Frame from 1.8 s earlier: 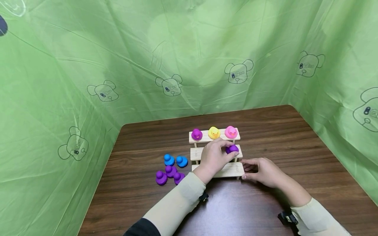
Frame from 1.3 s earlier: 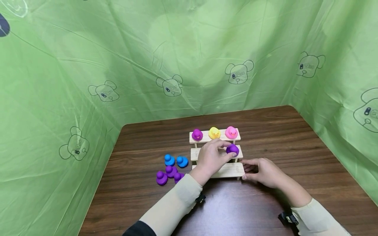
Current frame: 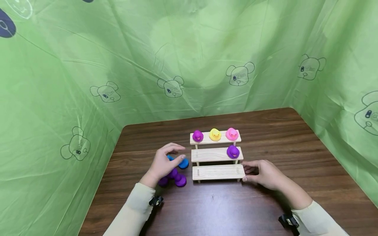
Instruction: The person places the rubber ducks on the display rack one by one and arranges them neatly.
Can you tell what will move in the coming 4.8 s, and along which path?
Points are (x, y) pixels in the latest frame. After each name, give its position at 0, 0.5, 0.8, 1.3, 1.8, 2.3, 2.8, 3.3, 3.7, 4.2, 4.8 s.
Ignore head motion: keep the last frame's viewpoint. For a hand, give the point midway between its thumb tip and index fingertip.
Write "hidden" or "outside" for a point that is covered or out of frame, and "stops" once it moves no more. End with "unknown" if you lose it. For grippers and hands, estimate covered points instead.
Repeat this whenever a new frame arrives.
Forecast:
left hand: (183, 154) (167, 151) (168, 155) (167, 159) (167, 160) (167, 159) (167, 159) (167, 159) (166, 158) (166, 155) (170, 153)

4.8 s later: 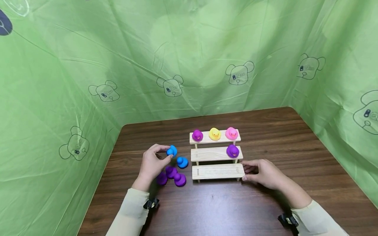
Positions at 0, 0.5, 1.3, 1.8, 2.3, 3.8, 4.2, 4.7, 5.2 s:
blue rubber duck: (172, 151) (179, 152) (194, 153) (203, 153) (212, 152) (217, 152) stops
left hand: (169, 153) (177, 154) (193, 154) (202, 153) (212, 153) (218, 153) (218, 153) (212, 153) (198, 153)

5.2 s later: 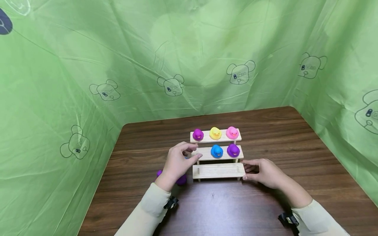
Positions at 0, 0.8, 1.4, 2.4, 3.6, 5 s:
left hand: (198, 152) (166, 160) (160, 176) (155, 173) (153, 172) (156, 167)

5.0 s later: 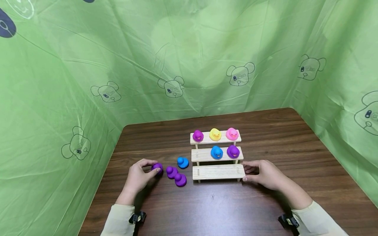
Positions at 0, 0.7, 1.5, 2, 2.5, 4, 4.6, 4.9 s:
purple rubber duck: (157, 168) (169, 161) (185, 157) (191, 155) (197, 155) stops
left hand: (156, 168) (169, 161) (186, 157) (192, 154) (197, 154) (200, 155) (196, 153) (184, 152)

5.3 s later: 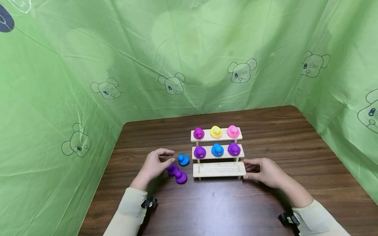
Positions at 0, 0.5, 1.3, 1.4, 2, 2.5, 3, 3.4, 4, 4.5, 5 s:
purple rubber duck: (172, 170) (172, 170) (169, 169) (169, 169) (169, 169) (170, 169) (177, 168) (185, 169) (203, 171) (219, 171) (231, 170)
left hand: (173, 158) (167, 170) (167, 170) (167, 170) (167, 170) (167, 170) (175, 169) (184, 171) (202, 173) (218, 172) (232, 170)

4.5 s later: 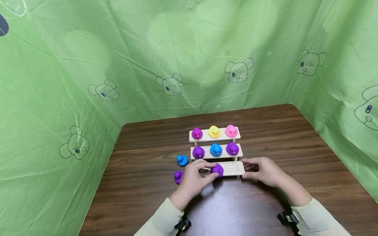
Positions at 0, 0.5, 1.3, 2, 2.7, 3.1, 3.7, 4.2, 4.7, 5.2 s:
purple rubber duck: (217, 170) (230, 169) (237, 169) stops
left hand: (217, 171) (230, 170) (240, 169) (240, 169) (239, 169) (230, 169) (199, 166) (178, 167) (177, 176) (177, 178)

